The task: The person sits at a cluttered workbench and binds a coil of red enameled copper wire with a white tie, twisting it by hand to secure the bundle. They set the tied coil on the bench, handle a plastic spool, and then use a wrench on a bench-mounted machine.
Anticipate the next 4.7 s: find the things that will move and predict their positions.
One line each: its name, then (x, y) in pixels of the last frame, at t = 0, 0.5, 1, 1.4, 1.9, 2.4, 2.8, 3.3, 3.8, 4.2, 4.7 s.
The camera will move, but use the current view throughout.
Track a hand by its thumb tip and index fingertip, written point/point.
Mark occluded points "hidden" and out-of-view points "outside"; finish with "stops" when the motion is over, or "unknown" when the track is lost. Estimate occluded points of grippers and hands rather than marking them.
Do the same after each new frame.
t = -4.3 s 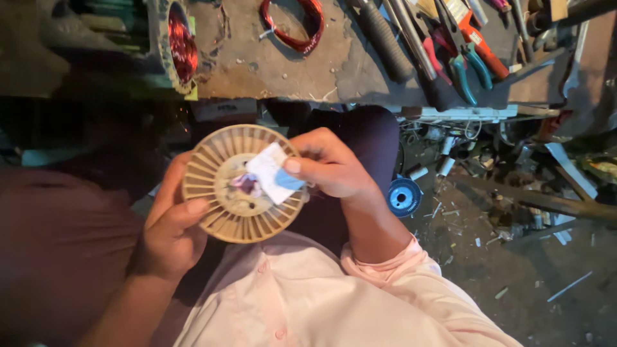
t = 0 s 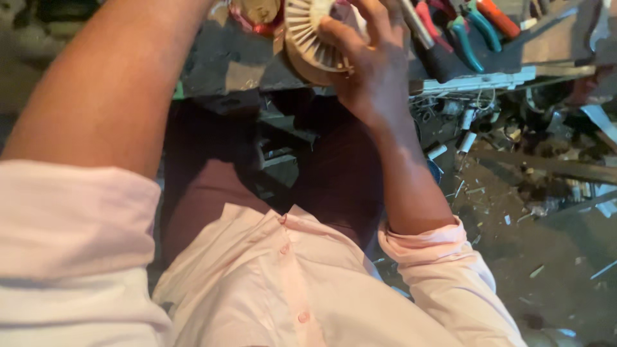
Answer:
beige plastic wire spool with paper label: (326, 37) (335, 27) stops
motor housing with copper windings: hidden (165, 56) (165, 56) (82, 30) (75, 29) (82, 25) (80, 39) (71, 42) (74, 40) stops
right hand: (322, 60)/(330, 22) (338, 61)/(344, 42) (255, 111)/(267, 99) (176, 79)/(180, 66) (196, 96)/(197, 93) (233, 78)/(228, 57) (210, 83)/(216, 67) (156, 109)/(166, 109) (187, 146)/(197, 146) (190, 172)/(191, 166) (192, 160)/(183, 143)

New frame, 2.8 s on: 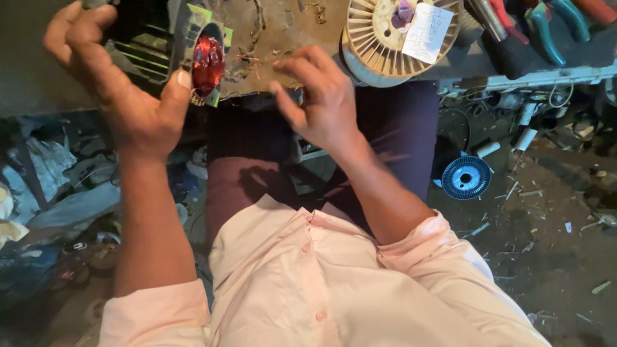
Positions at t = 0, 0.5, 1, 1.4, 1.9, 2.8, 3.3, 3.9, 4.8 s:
left hand: (184, 76)/(108, 27) (186, 73)/(103, 25) (184, 71)/(102, 24) (180, 78)/(89, 24) (200, 128)/(168, 108) (205, 124)/(195, 112) (218, 136)/(221, 133) (254, 144)/(255, 134) (264, 131)/(264, 133)
right hand: (275, 87)/(282, 70) (223, 113)/(231, 112) (252, 150)/(261, 149) (251, 174)/(254, 168) (253, 162)/(246, 145) (268, 126)/(265, 117) (272, 129)/(272, 122) (277, 136)/(275, 125) (280, 135)/(282, 128)

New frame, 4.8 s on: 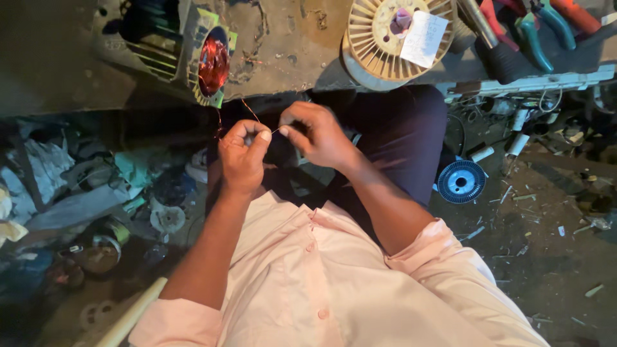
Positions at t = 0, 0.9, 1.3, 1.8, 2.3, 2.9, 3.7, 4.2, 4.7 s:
motor housing with copper windings: (164, 50) (164, 50) (172, 47) (162, 58) (160, 57) (155, 46) (180, 40) (190, 43) (186, 55)
left hand: (267, 132)/(266, 133) (157, 99)/(100, 74) (179, 47)/outside (150, 62)/(112, 7) (151, 56)/outside (128, 40)/outside (170, 21)/outside (174, 16)/outside (194, 147)/(185, 150)
right hand: (282, 135)/(284, 128) (287, 134)/(290, 133) (284, 132)/(278, 122) (224, 106)/(223, 106) (208, 94)/(214, 99) (243, 109)/(250, 113) (335, 157)/(337, 157) (343, 155)/(344, 154) (457, 141)/(443, 138)

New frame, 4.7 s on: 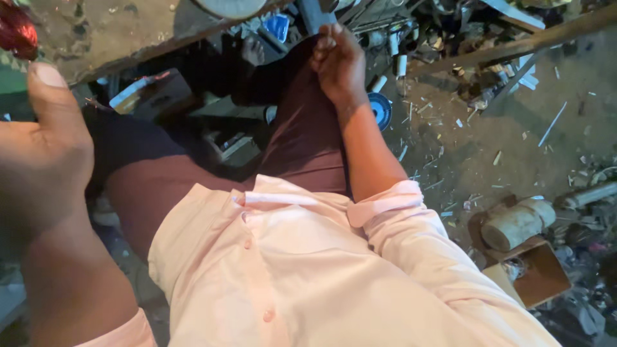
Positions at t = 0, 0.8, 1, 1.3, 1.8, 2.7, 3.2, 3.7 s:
left hand: (53, 106)/(48, 124) (267, 137)/(260, 112) (346, 145)/(353, 126) (398, 152)/(396, 142) (410, 146)/(411, 129) (352, 140)/(344, 123) (190, 114)/(201, 115) (204, 115)/(211, 114)
right hand: (341, 28)/(329, 33) (437, 13)/(426, 24) (423, 5)/(413, 15) (408, 11)/(396, 16) (421, 7)/(412, 15) outside unknown

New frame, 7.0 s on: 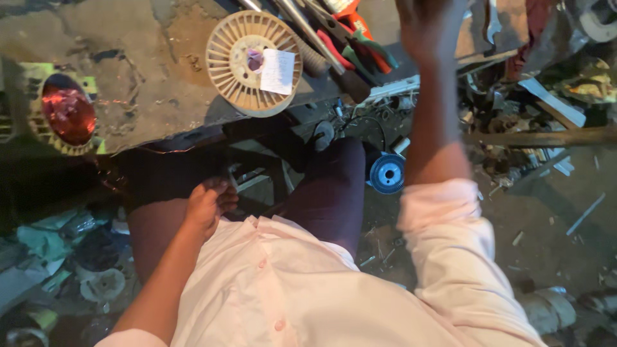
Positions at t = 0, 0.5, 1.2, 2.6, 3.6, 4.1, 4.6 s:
left hand: (225, 184)/(228, 183) (232, 183)/(235, 184) (261, 190)/(260, 187) (258, 185)/(251, 190) (249, 183)/(255, 188) stops

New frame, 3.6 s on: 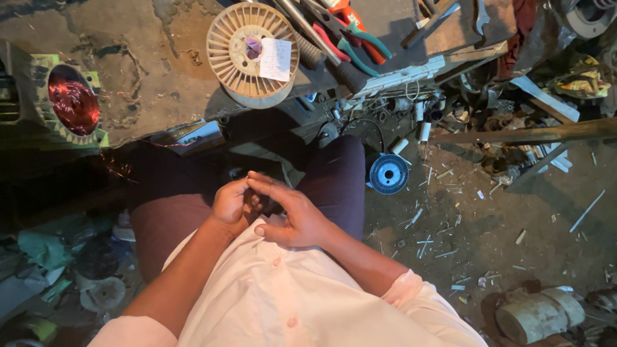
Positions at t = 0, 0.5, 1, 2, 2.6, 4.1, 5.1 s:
steel open-end wrench: (481, 15) (481, 15) (481, 15) (481, 15) (481, 15) (467, 14) outside
left hand: (251, 177)/(256, 181) (250, 174)/(255, 179) (251, 174)/(256, 179) (253, 176)/(260, 180) (253, 182)/(260, 186) outside outside
right hand: (260, 231)/(252, 181) (260, 228)/(252, 179) (260, 228)/(252, 179) (265, 228)/(257, 181) (267, 221)/(261, 176) (468, 23)/(479, 18) outside

